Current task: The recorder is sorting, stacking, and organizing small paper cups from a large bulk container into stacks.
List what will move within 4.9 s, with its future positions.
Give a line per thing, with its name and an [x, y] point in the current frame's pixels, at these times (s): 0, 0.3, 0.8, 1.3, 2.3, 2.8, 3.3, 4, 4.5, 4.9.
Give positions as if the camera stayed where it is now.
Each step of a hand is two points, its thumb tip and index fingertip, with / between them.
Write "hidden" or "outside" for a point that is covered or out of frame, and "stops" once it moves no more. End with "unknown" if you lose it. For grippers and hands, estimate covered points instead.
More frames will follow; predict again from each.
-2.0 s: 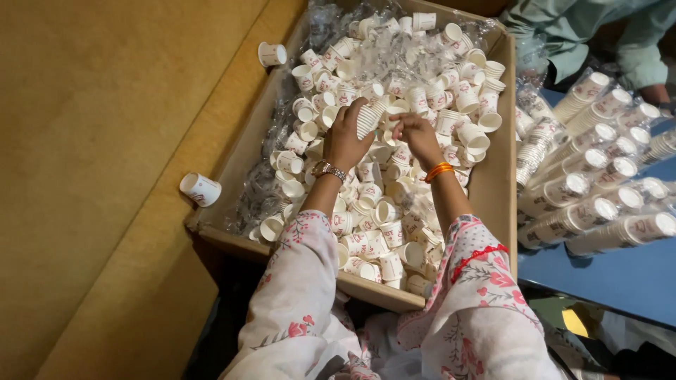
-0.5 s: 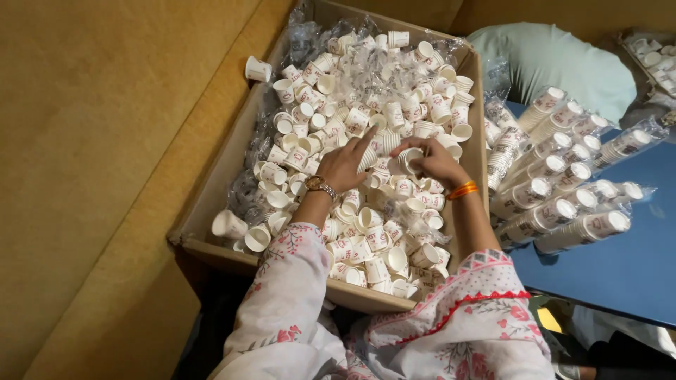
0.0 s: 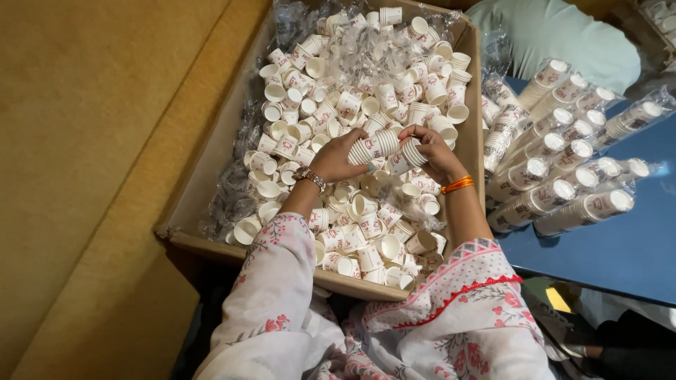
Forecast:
stack of white paper cups: [373, 147] [369, 156] [383, 154] [347, 132] [422, 110] [434, 117] [402, 133] [389, 152] [385, 144] [378, 140]
short stack of white paper cups: [408, 156] [393, 162] hidden hidden hidden hidden hidden hidden hidden hidden
clear plastic sleeve: hidden hidden hidden hidden [359, 147] [365, 132] [366, 136] [378, 154] [384, 147] [378, 143]
left hand: [368, 170]/[367, 136] [371, 177]/[383, 133] [378, 183]/[388, 130] [358, 127]/[342, 102] [342, 130]/[343, 126] [366, 148]/[362, 116] [370, 150]/[374, 113] [378, 142]/[377, 135] [374, 135]/[377, 135] [364, 134]/[366, 132]
right hand: [409, 153]/[400, 138] [399, 161]/[387, 147] [397, 139]/[394, 133] [380, 144]/[376, 129] [393, 137]/[400, 114] [397, 134]/[411, 106] [375, 148]/[386, 121] [382, 153]/[388, 131] [394, 146]/[401, 136] [398, 137]/[397, 132]

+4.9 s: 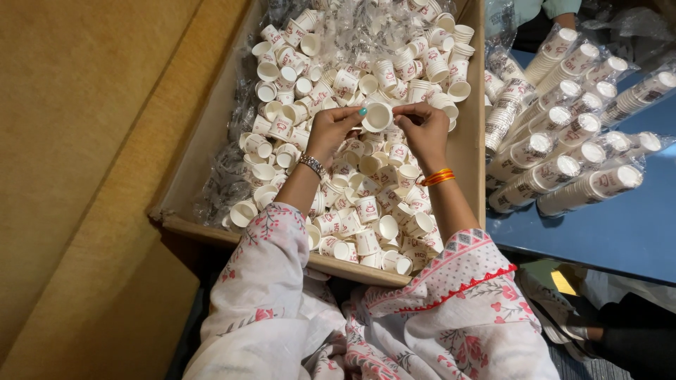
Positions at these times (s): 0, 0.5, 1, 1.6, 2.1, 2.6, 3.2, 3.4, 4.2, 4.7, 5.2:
stack of white paper cups: [376, 119] [375, 119] [376, 124] [371, 148] [370, 140] [380, 130] [421, 138] [489, 211] [586, 221] stops
clear plastic sleeve: [376, 122] [375, 122] [376, 127] [371, 148] [370, 140] [380, 130] [421, 138] [489, 211] [586, 221] stops
left hand: [362, 113]/[364, 111] [354, 112]/[355, 112] [359, 116]/[356, 112] [360, 114]/[353, 122] [356, 110]/[361, 112] [379, 140]/[381, 112] [381, 110]/[389, 111] [440, 168]/[450, 168] [392, 216]/[392, 189] [370, 171]/[371, 158] [359, 161]/[354, 136]
right hand: [397, 116]/[396, 110] [388, 114]/[392, 108] [388, 119]/[391, 118] [394, 118]/[398, 116] [369, 138]/[364, 110] [377, 143]/[395, 87] [421, 196]/[453, 148] [472, 208]/[516, 175] [538, 233]/[566, 225] [395, 179]/[398, 160] [394, 170]/[399, 165]

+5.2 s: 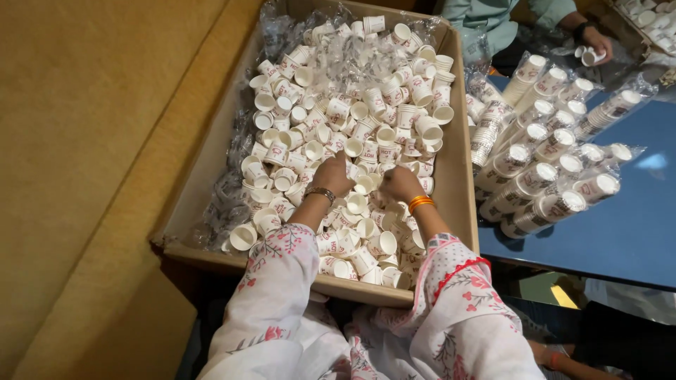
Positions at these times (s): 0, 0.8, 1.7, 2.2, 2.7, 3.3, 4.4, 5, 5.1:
stack of white paper cups: hidden [345, 166] [361, 163] [364, 172] [345, 169] hidden [354, 158] [330, 147] [349, 155]
left hand: [348, 181]/[341, 158] [344, 147]/[343, 149] [367, 149]/[368, 150] [369, 149]/[376, 143] [349, 159]/[344, 160] [355, 202]/[342, 198] [366, 172]/[354, 136] [346, 144]/[330, 138] [358, 160]/[342, 139]
right hand: [382, 187]/[386, 182] [360, 178]/[377, 182] [378, 154]/[380, 156] [386, 149]/[385, 147] [375, 179]/[372, 167] [363, 232]/[356, 193] [369, 158]/[361, 162] [368, 166]/[362, 160] [374, 158]/[369, 154]

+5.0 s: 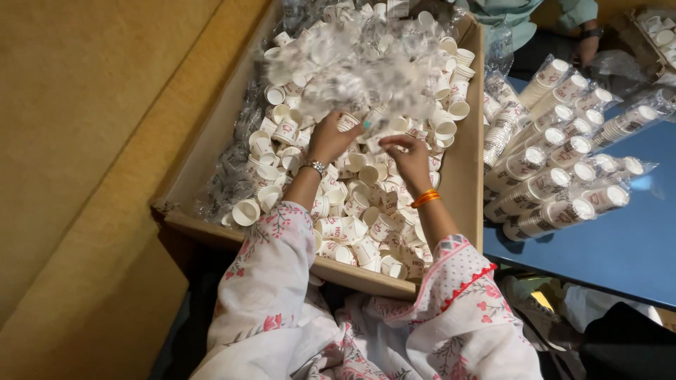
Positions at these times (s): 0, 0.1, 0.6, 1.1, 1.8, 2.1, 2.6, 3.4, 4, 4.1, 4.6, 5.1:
stack of white paper cups: [348, 125] [365, 135] [348, 118] [383, 145] [369, 128] [356, 123] [355, 131] [376, 145] [356, 133] [357, 133] [383, 150] [377, 148]
left hand: [364, 123]/[349, 116] [375, 141]/[360, 119] [365, 129]/[353, 105] [383, 165]/[386, 120] [375, 139]/[370, 109] [370, 113]/[360, 94] [372, 124]/[363, 110] [383, 162]/[386, 121] [370, 123]/[361, 106] [372, 125]/[362, 108] [386, 167]/[381, 129] [381, 167]/[379, 132]
right hand: [382, 149]/[377, 143] [390, 142]/[386, 137] [373, 175]/[364, 174] [406, 133]/[398, 132] [384, 172]/[387, 168] [401, 169]/[405, 164] [368, 203]/[369, 189] [396, 135]/[388, 144] [358, 220]/[355, 198] [359, 219]/[357, 195] [406, 141]/[397, 136] [404, 137]/[400, 134]

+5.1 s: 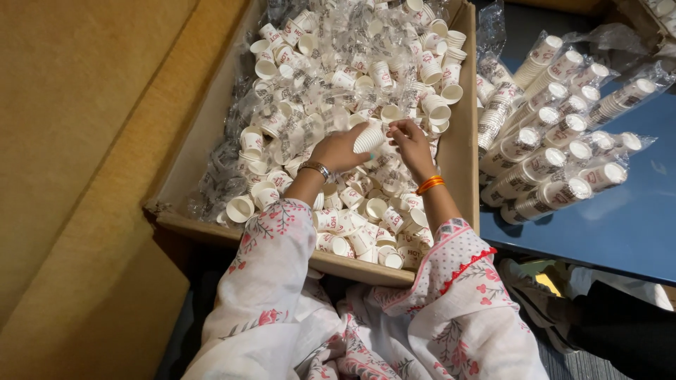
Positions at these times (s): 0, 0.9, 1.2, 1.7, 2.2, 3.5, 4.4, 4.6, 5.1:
stack of white paper cups: [368, 139] [375, 129] [333, 105] [350, 125] [361, 141] [370, 140] [404, 100] [413, 97] [416, 97]
clear plastic sleeve: hidden hidden hidden hidden hidden hidden [355, 102] [365, 115] [369, 109]
white paper cup with red print: hidden hidden [390, 215] [394, 136] [388, 118] hidden hidden hidden hidden
left hand: [372, 158]/[369, 123] [378, 150]/[379, 111] [347, 103]/[324, 71] [359, 108]/[358, 109] [380, 140]/[370, 123] [386, 149]/[379, 120] [345, 106]/[344, 94] [347, 112]/[353, 108] [366, 117]/[373, 99]
right hand: [394, 126]/[390, 124] [328, 167]/[324, 158] [376, 194]/[380, 182] [395, 141]/[395, 131] [404, 113]/[399, 113] [387, 123]/[380, 114] [383, 132]/[391, 112] [389, 127]/[394, 109] [389, 127]/[397, 105]

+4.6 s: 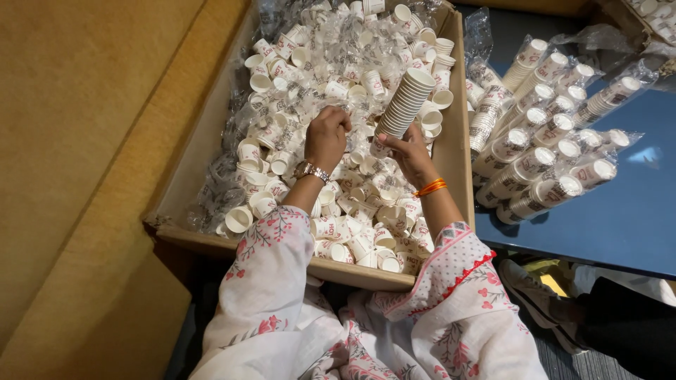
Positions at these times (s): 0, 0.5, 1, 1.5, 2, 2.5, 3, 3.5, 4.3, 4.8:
stack of white paper cups: [402, 108] [404, 108] [391, 112] [390, 112] [422, 104] [420, 110] [397, 113] [374, 125] [375, 133] [369, 133]
clear plastic sleeve: [357, 127] [360, 121] [347, 119] [355, 125] [349, 111] [366, 119] [368, 143] [369, 153] [375, 142] [369, 137]
left hand: [339, 125]/[345, 121] [358, 129]/[363, 111] [354, 124]/[349, 108] [351, 128]/[357, 119] [355, 120]/[345, 99] [364, 139]/[371, 105] [366, 145]/[375, 113] [355, 144]/[356, 143] [363, 126]/[360, 133] [360, 125]/[356, 123]
right hand: [380, 138]/[385, 120] [380, 137]/[387, 116] [370, 144]/[376, 121] [370, 147]/[375, 121] [393, 125]/[400, 104] [381, 132]/[398, 103] [372, 146]/[377, 123] [385, 123]/[378, 133] [393, 121]/[384, 128] [382, 132]/[384, 124]

